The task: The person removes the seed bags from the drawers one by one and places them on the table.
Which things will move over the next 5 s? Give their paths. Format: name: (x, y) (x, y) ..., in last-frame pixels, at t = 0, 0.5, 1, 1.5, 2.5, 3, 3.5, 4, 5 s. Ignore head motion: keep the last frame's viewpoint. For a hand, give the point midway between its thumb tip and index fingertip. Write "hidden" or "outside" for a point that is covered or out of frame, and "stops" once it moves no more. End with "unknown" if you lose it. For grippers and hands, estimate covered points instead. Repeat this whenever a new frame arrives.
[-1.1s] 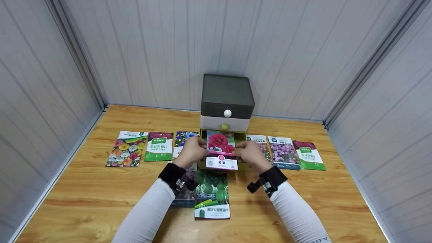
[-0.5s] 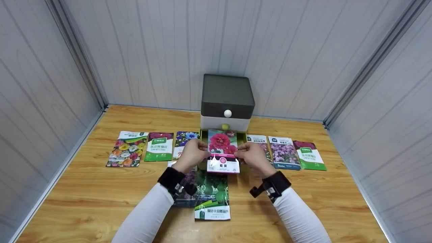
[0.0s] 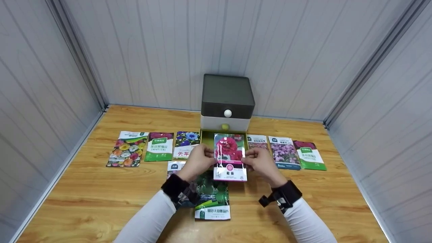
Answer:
pink hollyhock seed packet: (230, 157) (236, 169) (241, 181) (243, 188) (246, 195) (246, 195) (246, 195) stops
left hand: (213, 156) (220, 168) (224, 179) (226, 187) (230, 195) (229, 195) (228, 194) (224, 188) (201, 117)
right hand: (241, 156) (247, 168) (251, 178) (253, 186) (256, 192) (256, 191) (255, 191) (255, 188) (227, 172)

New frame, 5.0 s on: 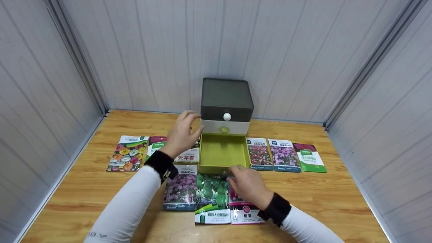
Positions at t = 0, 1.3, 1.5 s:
left hand: (200, 120) (205, 106) (205, 106)

